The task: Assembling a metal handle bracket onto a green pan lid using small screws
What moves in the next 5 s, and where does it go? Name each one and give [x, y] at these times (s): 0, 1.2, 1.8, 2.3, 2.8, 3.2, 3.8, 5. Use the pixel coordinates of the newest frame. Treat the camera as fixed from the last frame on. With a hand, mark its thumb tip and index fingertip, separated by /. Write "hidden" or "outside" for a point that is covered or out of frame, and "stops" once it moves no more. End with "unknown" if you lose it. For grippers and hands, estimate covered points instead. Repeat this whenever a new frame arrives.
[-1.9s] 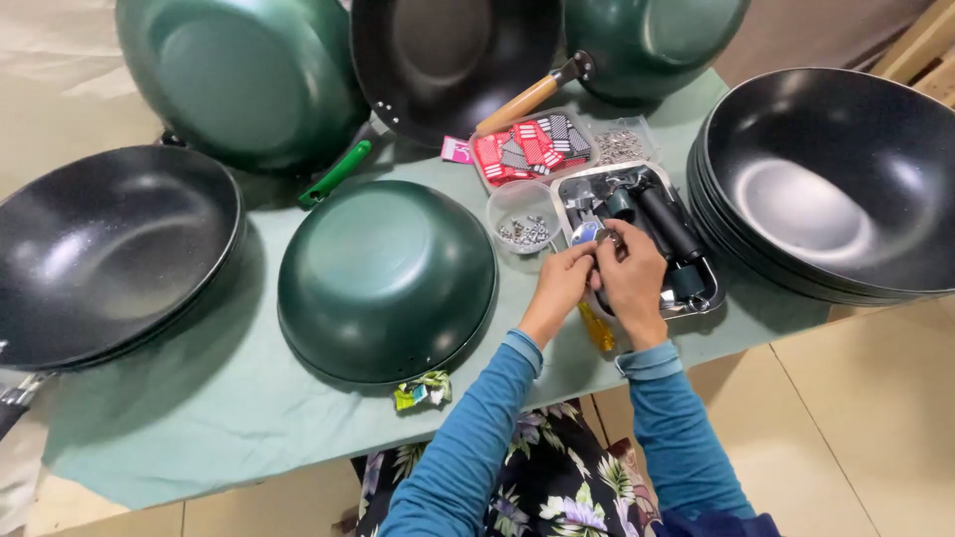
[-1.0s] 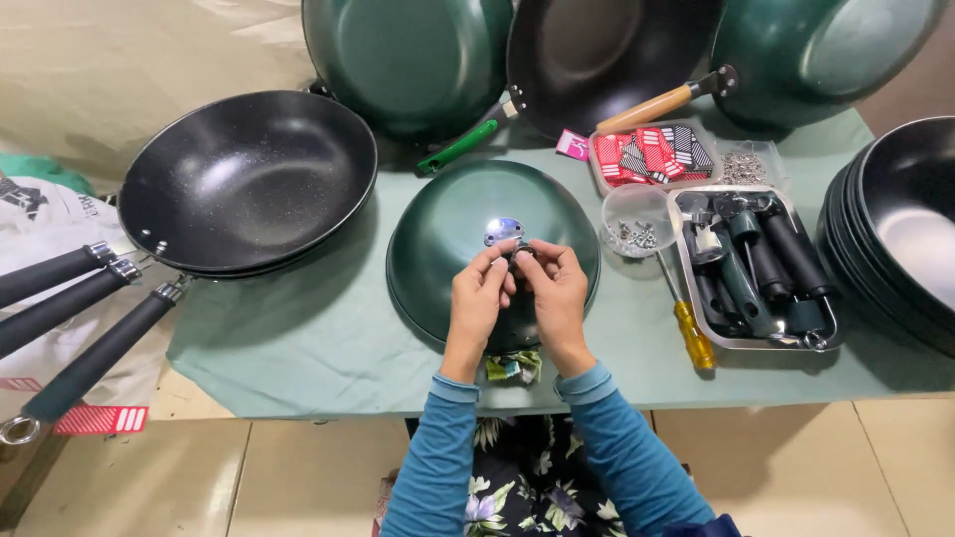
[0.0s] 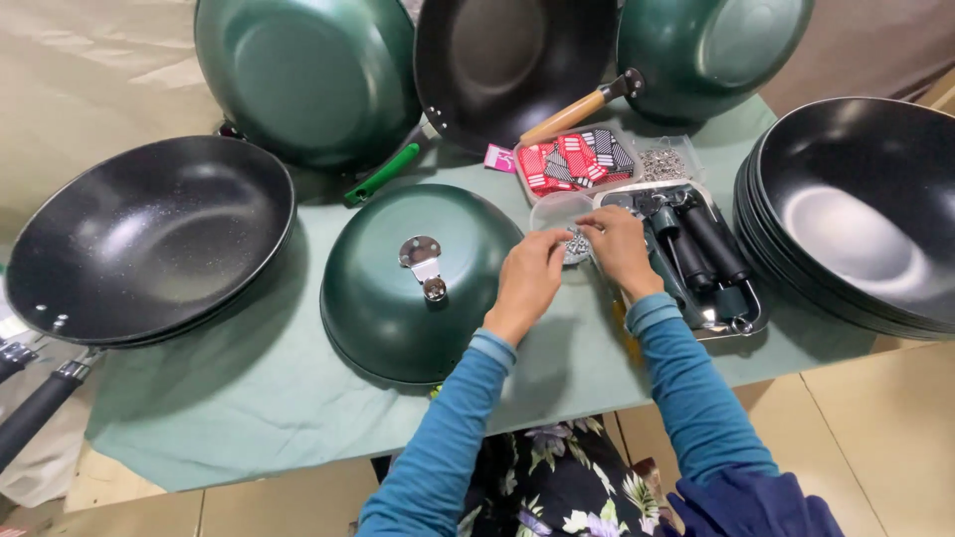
left hand: [560, 247]/[570, 236] [550, 236]/[548, 236] [552, 237]/[548, 234] [557, 242]/[548, 230] [558, 239]/[551, 232] [557, 237]/[550, 232] [554, 237]/[550, 234] [468, 294]/[483, 274]
right hand: [580, 227]/[576, 222] [563, 225]/[566, 230] [557, 225]/[560, 232] [558, 230]/[561, 232] [560, 227]/[561, 231] [560, 224]/[558, 228] [565, 224]/[563, 231] [524, 269]/[517, 256]

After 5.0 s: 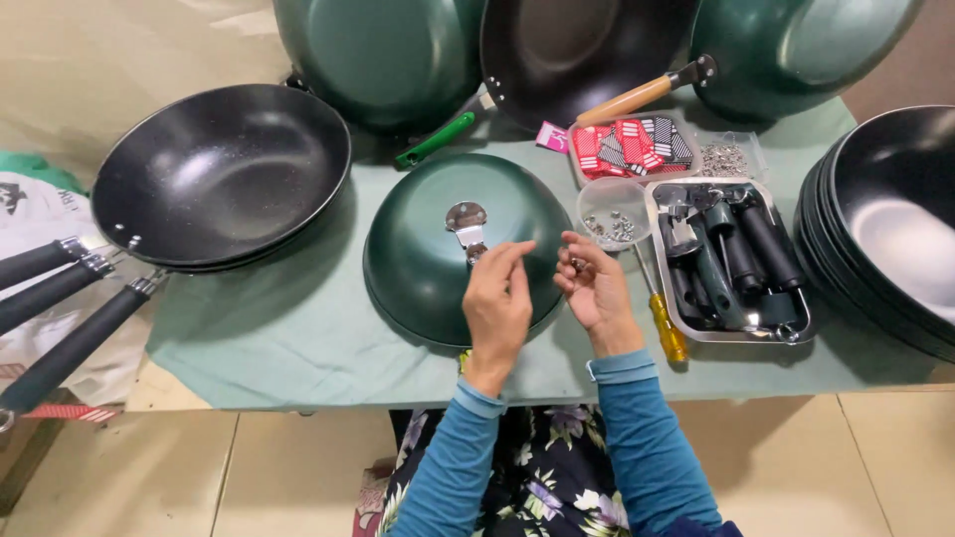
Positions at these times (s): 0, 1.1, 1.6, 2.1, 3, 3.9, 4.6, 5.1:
chrome handle bracket: [470, 233] [498, 309] [499, 342] [517, 360] [556, 356] [519, 368] [505, 363] [508, 362]
left hand: [515, 262]/[533, 244] [486, 324]/[495, 318] [489, 337]/[491, 345] [495, 356]/[504, 367] [459, 342]/[457, 326] [464, 333]/[489, 349] [460, 337]/[491, 347] [493, 345]/[498, 341]
right hand: [571, 248]/[564, 234] [503, 345]/[501, 330] [524, 376]/[511, 355] [516, 371]/[512, 384] [558, 363]/[561, 379] [523, 378]/[525, 398] [508, 372]/[511, 397] [509, 371]/[512, 394]

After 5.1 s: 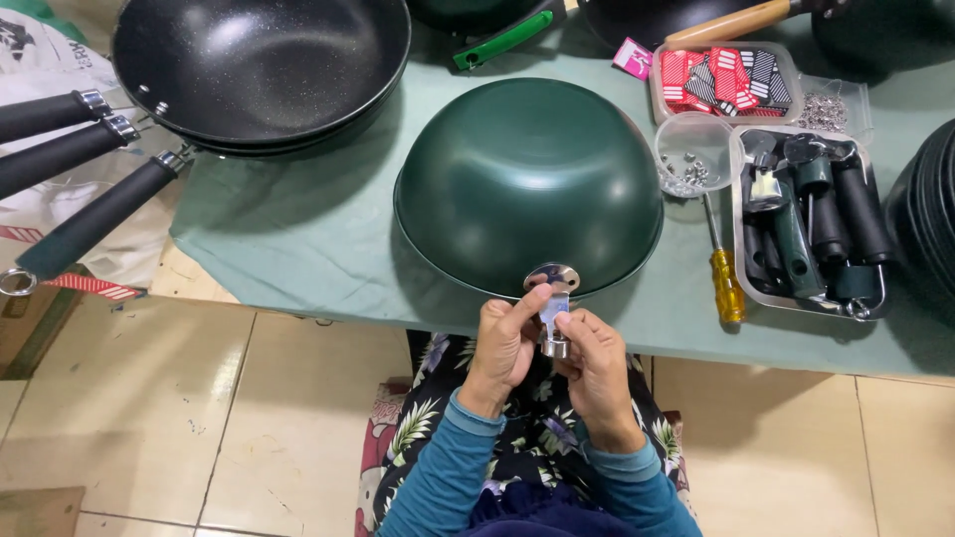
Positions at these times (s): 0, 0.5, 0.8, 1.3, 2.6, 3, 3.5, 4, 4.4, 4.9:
right hand: [562, 315]/[561, 338] [560, 316]/[559, 339] [559, 314]/[562, 338] [559, 316]/[561, 337] [556, 316]/[561, 337] [570, 312]/[568, 336] [634, 312]/[628, 277] [631, 323]/[635, 284] [645, 308]/[636, 281] [603, 308]/[599, 303]

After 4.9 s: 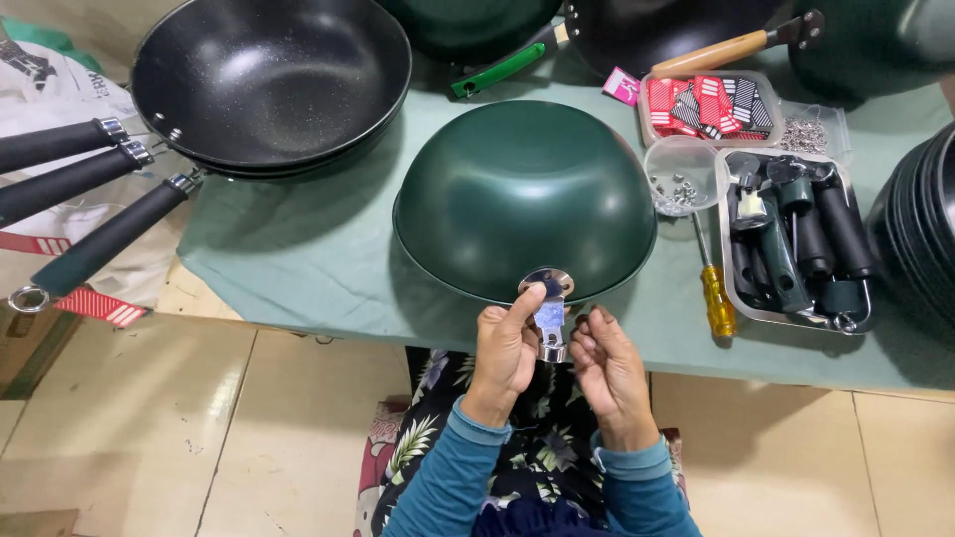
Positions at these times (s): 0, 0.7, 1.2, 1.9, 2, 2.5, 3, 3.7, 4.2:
right hand: [597, 315]/[593, 311] [569, 298]/[576, 295] [564, 273]/[557, 261] [595, 335]/[588, 320] [598, 343]/[592, 329] [575, 286]/[569, 271] [576, 284]/[572, 271] [645, 309]/[642, 282] [649, 295]/[632, 288]

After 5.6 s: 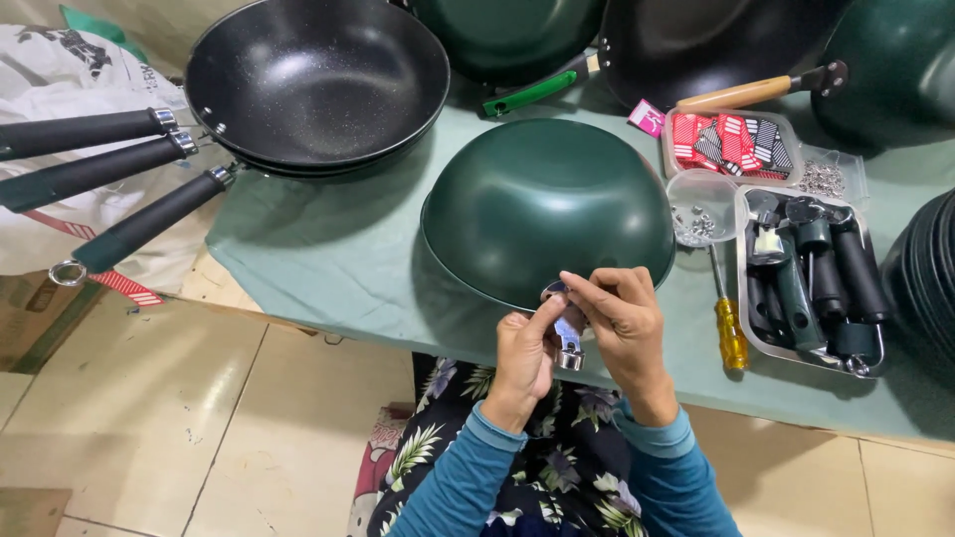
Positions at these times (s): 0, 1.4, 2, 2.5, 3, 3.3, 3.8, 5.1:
left hand: [566, 300]/[566, 300] [563, 296]/[566, 299] [561, 299]/[563, 300] [567, 286]/[570, 295] [573, 280]/[566, 312] [573, 284]/[568, 310] stops

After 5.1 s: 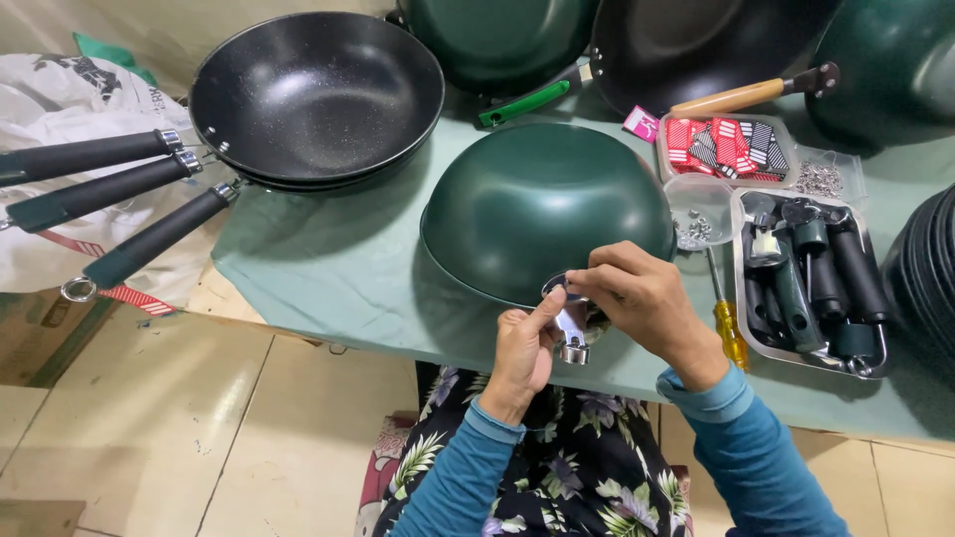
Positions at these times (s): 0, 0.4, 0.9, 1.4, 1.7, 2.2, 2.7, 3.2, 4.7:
right hand: [576, 278]/[576, 279] [574, 286]/[564, 266] [597, 293]/[571, 282] [610, 299]/[578, 309] [604, 292]/[574, 290] [575, 291]/[571, 288] [580, 290]/[573, 291] [572, 291]/[570, 285] [562, 297]/[568, 297]

